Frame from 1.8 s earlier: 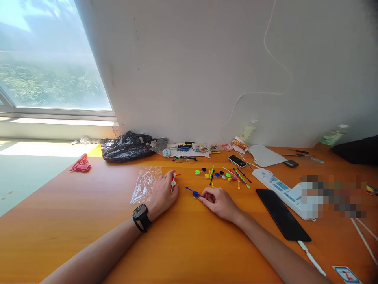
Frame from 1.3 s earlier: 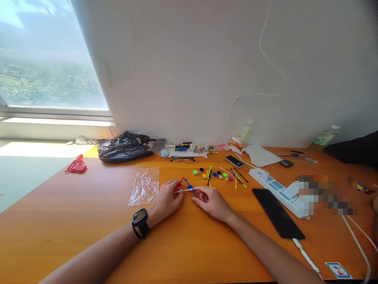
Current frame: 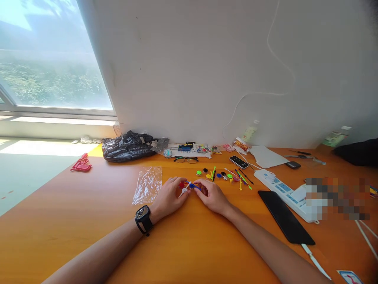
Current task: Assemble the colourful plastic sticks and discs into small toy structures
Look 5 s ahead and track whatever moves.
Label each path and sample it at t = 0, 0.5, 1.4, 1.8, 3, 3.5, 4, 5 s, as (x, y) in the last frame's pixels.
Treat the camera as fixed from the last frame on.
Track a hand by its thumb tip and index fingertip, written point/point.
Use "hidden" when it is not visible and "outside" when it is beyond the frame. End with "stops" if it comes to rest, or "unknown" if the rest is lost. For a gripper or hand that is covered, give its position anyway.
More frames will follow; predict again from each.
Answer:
left hand: (188, 190)/(188, 185) (186, 190)/(186, 185) (185, 192)/(186, 193) (186, 191)/(186, 193) (187, 188)/(185, 193) (186, 190)/(187, 192) (189, 190)/(190, 190) (184, 185)/(186, 181)
right hand: (195, 188)/(193, 185) (197, 189)/(197, 190) (197, 192)/(196, 194) (198, 190)/(197, 193) (195, 191)/(193, 191) (191, 193)/(190, 190) (193, 190)/(189, 186) (193, 194)/(185, 182)

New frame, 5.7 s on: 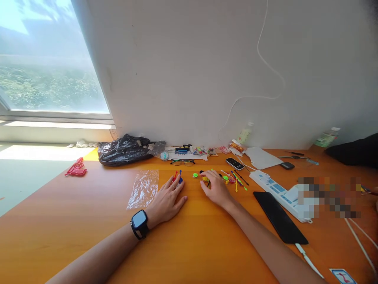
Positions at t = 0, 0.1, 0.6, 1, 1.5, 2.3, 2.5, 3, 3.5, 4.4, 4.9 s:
green plastic disc: (196, 174) (196, 174) (193, 180) (187, 199) (189, 201) (189, 202) (189, 201) (189, 203) (190, 205) (189, 202) (190, 201)
green arrow stick: (210, 175) (210, 175) (210, 175) (210, 175) (208, 173) (207, 172) (207, 172) (199, 179) (194, 190) (198, 183) (195, 185)
left hand: (186, 197)/(187, 184) (185, 195)/(185, 181) (188, 203)/(197, 189) (186, 200)/(190, 200) (188, 203)/(188, 207) (187, 203)/(188, 207) (187, 203)/(188, 207) (188, 203)/(188, 206) (189, 206)/(190, 208) (189, 204)/(190, 205) (195, 205)/(193, 202)
right hand: (202, 181)/(198, 177) (203, 180)/(200, 175) (196, 191)/(191, 186) (195, 204)/(189, 199) (210, 176)/(207, 175) (208, 179)/(202, 176) (208, 179)/(202, 176) (201, 183)/(195, 182) (197, 192)/(195, 193) (197, 184)/(194, 183) (196, 183)/(201, 189)

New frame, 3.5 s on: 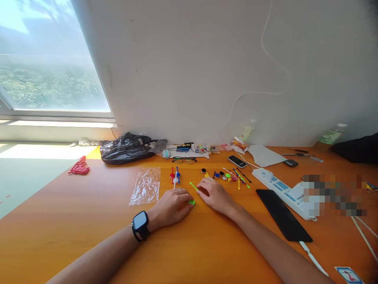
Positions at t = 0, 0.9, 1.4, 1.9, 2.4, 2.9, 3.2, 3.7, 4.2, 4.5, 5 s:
green plastic disc: (192, 203) (192, 201) (192, 199) (190, 195) (189, 192) (189, 192) (189, 192) (192, 196) stops
green arrow stick: (197, 189) (200, 182) (198, 183) (189, 194) (189, 192) (189, 192) (189, 192) (192, 196) stops
left hand: (191, 204)/(192, 206) (191, 202)/(193, 203) (197, 203)/(195, 200) (197, 197)/(195, 196) (190, 194)/(194, 191) (189, 195)/(195, 191) (189, 194)/(194, 191) (192, 205)/(195, 193) (188, 204)/(191, 196) (189, 206)/(192, 201) (191, 209)/(192, 201)
right hand: (199, 190)/(197, 192) (199, 182)/(196, 181) (198, 181)/(203, 187) (191, 197)/(197, 200) (194, 194)/(194, 199) (194, 194)/(194, 200) (194, 193)/(193, 199) (194, 194)/(197, 200) (195, 191)/(193, 193) stops

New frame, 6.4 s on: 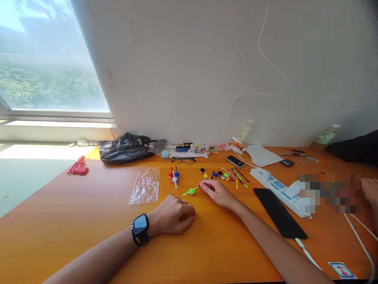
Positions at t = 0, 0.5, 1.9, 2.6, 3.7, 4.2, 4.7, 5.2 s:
green plastic disc: (191, 191) (191, 191) (192, 191) (191, 191) hidden hidden (178, 180) (177, 179)
green arrow stick: (191, 191) (191, 190) (193, 191) (192, 191) hidden (189, 185) (179, 178) (177, 179)
black arrow stick: (212, 176) (212, 176) (212, 176) (212, 176) hidden hidden (210, 183) (207, 184)
left hand: (190, 217)/(189, 220) (191, 218)/(189, 221) (190, 219)/(190, 220) (191, 220)/(187, 222) (199, 225)/(204, 214) (195, 212)/(198, 203) (181, 190)/(185, 183) (190, 206)/(198, 196)
right hand: (200, 184)/(197, 189) (204, 177)/(198, 178) (197, 189)/(190, 191) (204, 178)/(202, 192) (207, 174)/(207, 187) (207, 174)/(206, 187) (210, 177)/(208, 176) (205, 186)/(200, 178)

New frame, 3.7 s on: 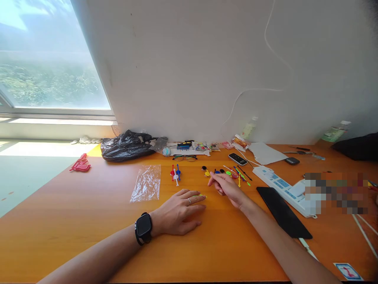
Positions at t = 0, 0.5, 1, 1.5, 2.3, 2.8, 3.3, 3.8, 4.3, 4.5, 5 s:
green arrow stick: hidden (191, 183) (180, 176) stops
yellow plastic disc: (207, 174) (207, 174) (207, 174) (205, 176) (191, 194) (191, 199) (191, 198) (194, 203) stops
yellow arrow stick: hidden hidden hidden (208, 181) (197, 193) (204, 199) (199, 189) (198, 185) (194, 194) (191, 197) (192, 201)
black arrow stick: hidden hidden (212, 181) (209, 182) (200, 181) (203, 176) (206, 179) stops
left hand: (201, 223)/(206, 213) (197, 210)/(200, 201) (182, 188)/(187, 181) (192, 204)/(200, 195) (191, 198)/(194, 196) (192, 202)/(195, 202) (192, 201)/(196, 197) (193, 199)/(192, 189) (189, 194)/(190, 198) (190, 198)/(192, 197) (190, 203)/(192, 205)
right hand: (209, 172)/(209, 185) (209, 172)/(208, 186) (212, 175)/(210, 175) (207, 184)/(202, 176) (201, 194)/(195, 190) (207, 187)/(205, 188) (202, 190)/(203, 193) (201, 187)/(201, 186) (194, 196)/(197, 195) (195, 199)/(197, 197) (196, 204)/(197, 203)

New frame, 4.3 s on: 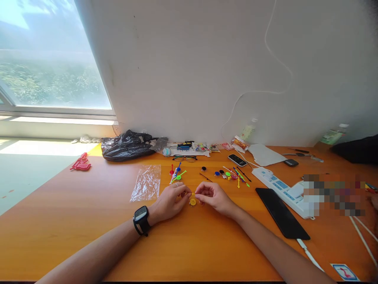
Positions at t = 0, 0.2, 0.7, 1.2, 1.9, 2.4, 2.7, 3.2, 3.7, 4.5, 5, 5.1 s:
yellow plastic disc: (193, 202) (193, 202) (193, 202) (193, 204) (194, 203) (194, 203) (193, 204) (192, 203) (192, 203) (192, 204) (187, 196) (185, 194)
yellow arrow stick: (194, 194) (191, 197) (191, 201) (193, 203) (193, 202) (194, 202) (193, 204) (193, 203) (193, 203) (195, 206) (190, 197) (186, 191)
left hand: (189, 194)/(190, 198) (189, 198)/(192, 197) (190, 203)/(191, 205) (192, 206)/(190, 208) (194, 210)/(189, 211) (194, 210)/(190, 211) (194, 212)/(193, 208) (183, 190)/(187, 182) (187, 193)/(189, 187) (195, 217)/(202, 207) (190, 197)/(188, 200) (187, 191)/(184, 195)
right hand: (194, 197)/(197, 196) (195, 199)/(197, 198) (195, 204)/(197, 203) (196, 203)/(197, 204) (196, 204)/(197, 204) (196, 202)/(197, 203) (195, 202)/(196, 203) (203, 181)/(204, 185) (205, 179)/(203, 189) (199, 185)/(201, 193) stops

